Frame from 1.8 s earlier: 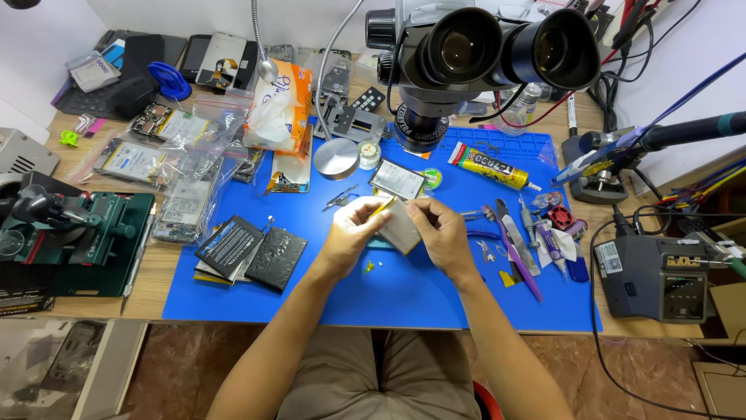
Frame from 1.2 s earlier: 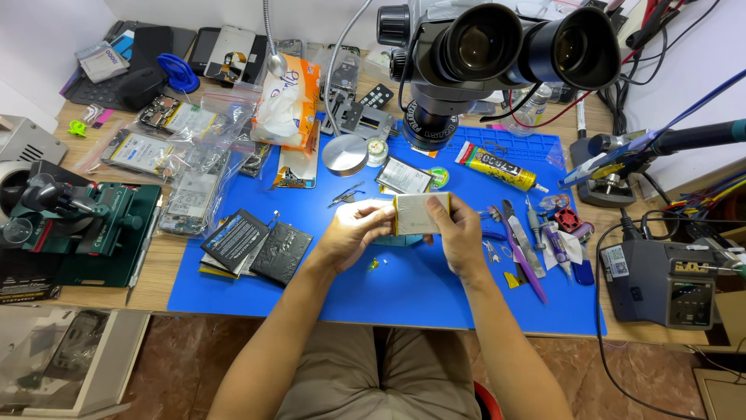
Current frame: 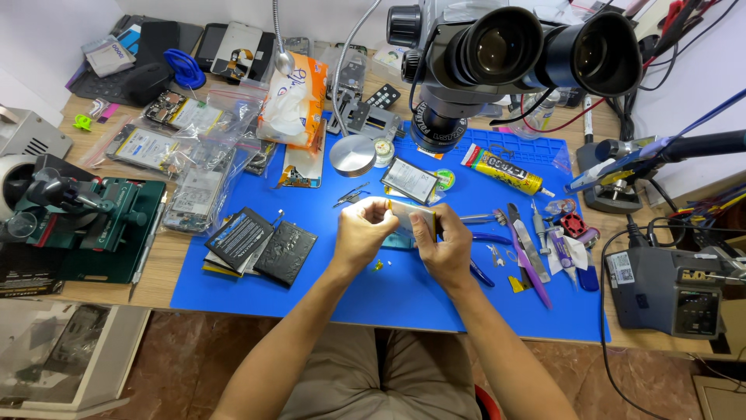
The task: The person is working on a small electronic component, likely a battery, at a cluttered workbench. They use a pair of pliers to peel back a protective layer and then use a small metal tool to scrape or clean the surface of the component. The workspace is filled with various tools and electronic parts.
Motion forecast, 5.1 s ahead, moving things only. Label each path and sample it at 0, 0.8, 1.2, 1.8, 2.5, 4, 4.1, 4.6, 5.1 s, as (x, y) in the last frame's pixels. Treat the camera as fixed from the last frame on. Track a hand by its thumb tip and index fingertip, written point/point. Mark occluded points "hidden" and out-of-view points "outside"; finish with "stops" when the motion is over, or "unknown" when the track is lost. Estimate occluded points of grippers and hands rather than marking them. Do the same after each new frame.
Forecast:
silver battery cell with yellow edges: (411, 219) (411, 217) (425, 211) (419, 220) (410, 215) (424, 219) (421, 219) (407, 215) (388, 224)
strip of yellow tape: (388, 208) (396, 200) (401, 196) (393, 216) hidden (397, 215) (396, 212) (392, 195) (394, 196)
left hand: (397, 214)/(398, 211) (382, 208)/(389, 199) (407, 205)/(406, 192) (405, 219)/(403, 214) (390, 214)/(396, 203) (398, 205)/(398, 204) (397, 203)/(397, 203) (404, 198)/(405, 195) (395, 201)/(390, 203)
right hand: (415, 214)/(419, 221) (412, 217)/(420, 226) (433, 203)/(426, 205) (427, 211)/(423, 210) (411, 219)/(416, 216) (433, 206)/(428, 212) (429, 210)/(426, 215) (420, 216)/(428, 213) (505, 254)/(506, 254)

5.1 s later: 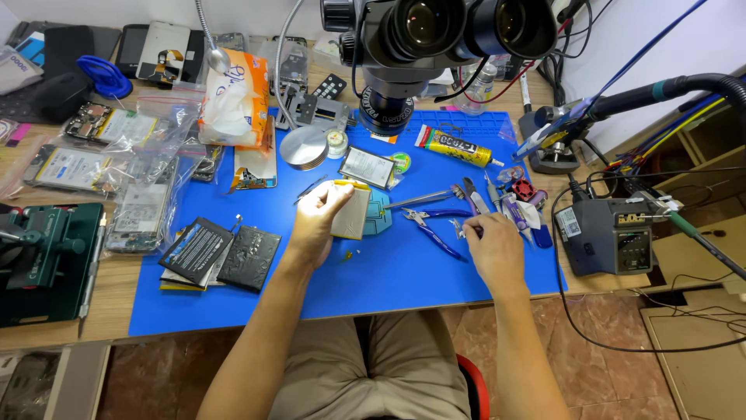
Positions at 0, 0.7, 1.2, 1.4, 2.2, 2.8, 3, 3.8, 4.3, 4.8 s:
small metal blade: (458, 228) (458, 228) (458, 228) hidden hidden hidden hidden (389, 206) (367, 199) (356, 196)
strip of yellow tape: (353, 184) (360, 191) (364, 189) (365, 194) (364, 194) (367, 195) (369, 195) (368, 197) (361, 198) (361, 199)
right hand: (467, 226)/(468, 226) (463, 239)/(459, 224) (464, 239)/(458, 223) (463, 240)/(456, 222) (463, 240)/(458, 225) (467, 229)/(471, 232) (470, 227)/(472, 232) (398, 200)/(397, 180) (368, 197)/(369, 195) (363, 201)/(363, 200)

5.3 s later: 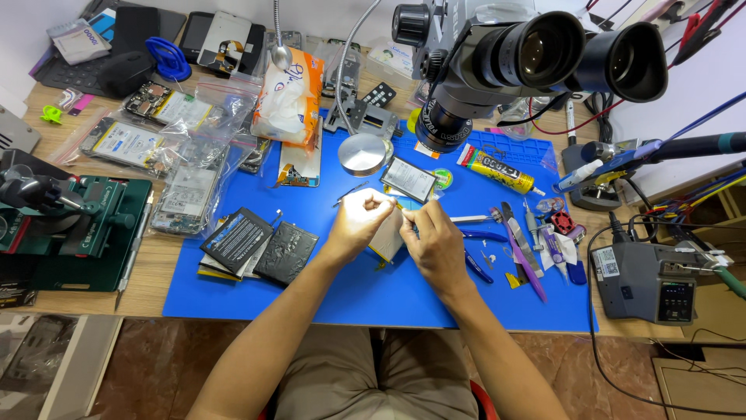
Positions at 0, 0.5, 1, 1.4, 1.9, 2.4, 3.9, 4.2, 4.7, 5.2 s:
silver battery cell with yellow edges: (387, 233) (391, 233) (390, 230) (389, 234) (388, 235) (396, 223) (425, 219) (429, 221) stops
small metal blade: (402, 211) (416, 224) (442, 231) hidden hidden hidden (487, 257) stops
left hand: (390, 205)/(394, 203) (392, 205)/(395, 204) (395, 200)/(400, 198) (397, 206)/(400, 203) (399, 205)/(404, 206) (397, 193)/(396, 184) (403, 214)/(400, 209) (405, 212)/(403, 210) (402, 212)/(404, 213) (402, 207)/(401, 210)
right hand: (410, 216)/(412, 224) (420, 225)/(422, 234) (437, 238)/(440, 234) (408, 217)/(410, 216) (408, 220)/(415, 221) (411, 218)/(409, 208) (409, 205)/(417, 211) (416, 210)/(423, 213) stops

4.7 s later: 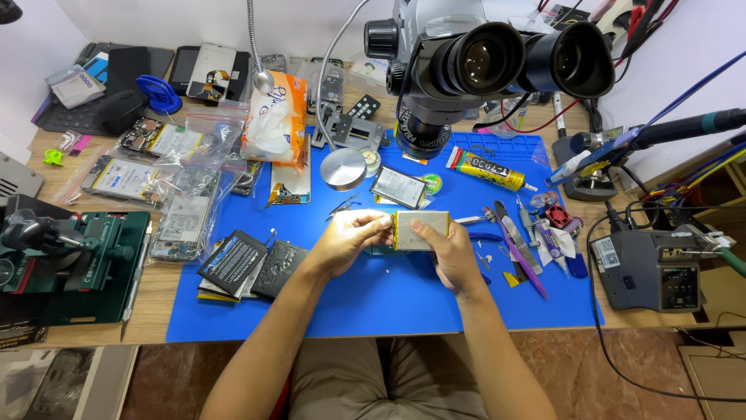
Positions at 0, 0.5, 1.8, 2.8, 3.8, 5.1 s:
silver battery cell with yellow edges: (422, 230) (420, 230) (420, 233) (433, 221) (469, 216) (446, 225)
strip of yellow tape: (395, 230) (393, 230) (392, 236) (385, 235) hidden (405, 195)
left hand: (392, 221)/(395, 221) (391, 215)/(392, 219) (390, 229)/(389, 233) (387, 222)/(384, 220) (416, 242)/(419, 237) (423, 220)/(421, 221)
right hand: (408, 220)/(414, 222) (405, 222)/(412, 223) (415, 227)/(417, 214) (441, 210)/(435, 208) (476, 205)/(473, 200) (443, 212)/(445, 204)

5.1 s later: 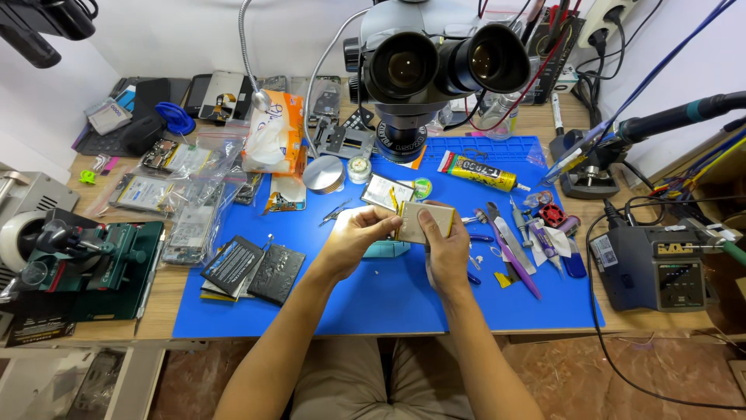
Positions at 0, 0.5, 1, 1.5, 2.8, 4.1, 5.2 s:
silver battery cell with yellow edges: (425, 223) (408, 226) (415, 220) (374, 233) (385, 245) (387, 252) (382, 242)
left hand: (401, 218)/(401, 220) (382, 226)/(385, 229) (381, 222)/(385, 223) (370, 209)/(372, 204) (392, 221)/(390, 215) (389, 227)/(390, 222) (387, 223)/(369, 201)
right hand: (421, 210)/(425, 203) (404, 215)/(408, 209) (412, 211)/(422, 208) (383, 231)/(390, 214) (399, 216)/(399, 230) (402, 221)/(395, 235) (400, 215)/(393, 221)

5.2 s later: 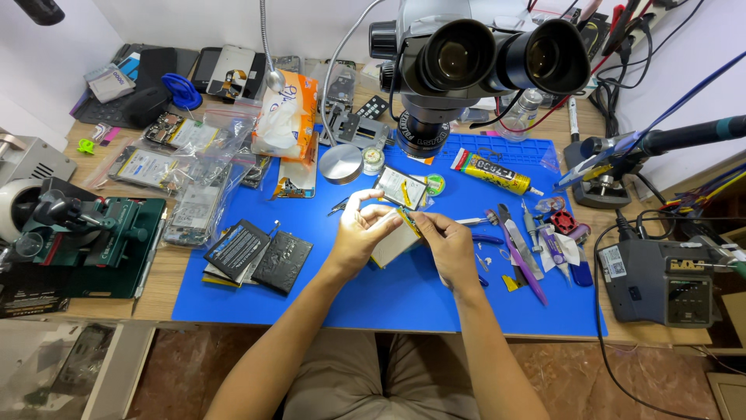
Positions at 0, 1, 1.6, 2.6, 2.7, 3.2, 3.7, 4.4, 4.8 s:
silver battery cell with yellow edges: (395, 238) (385, 229) (387, 229) (382, 212) (385, 206) (401, 213) (401, 219) stops
left hand: (401, 219)/(383, 195) (391, 209)/(390, 201) (392, 210)/(391, 198) (385, 205)/(388, 203) (375, 198)/(382, 195) (381, 204)/(383, 194) (384, 207)/(383, 200) stops
right hand: (417, 212)/(408, 218) (408, 209)/(407, 219) (410, 209)/(411, 219) (383, 228)/(386, 214) (384, 221)/(384, 211) (409, 206)/(407, 198) (404, 206)/(401, 199) (405, 208)/(403, 200) (410, 207)/(406, 202)

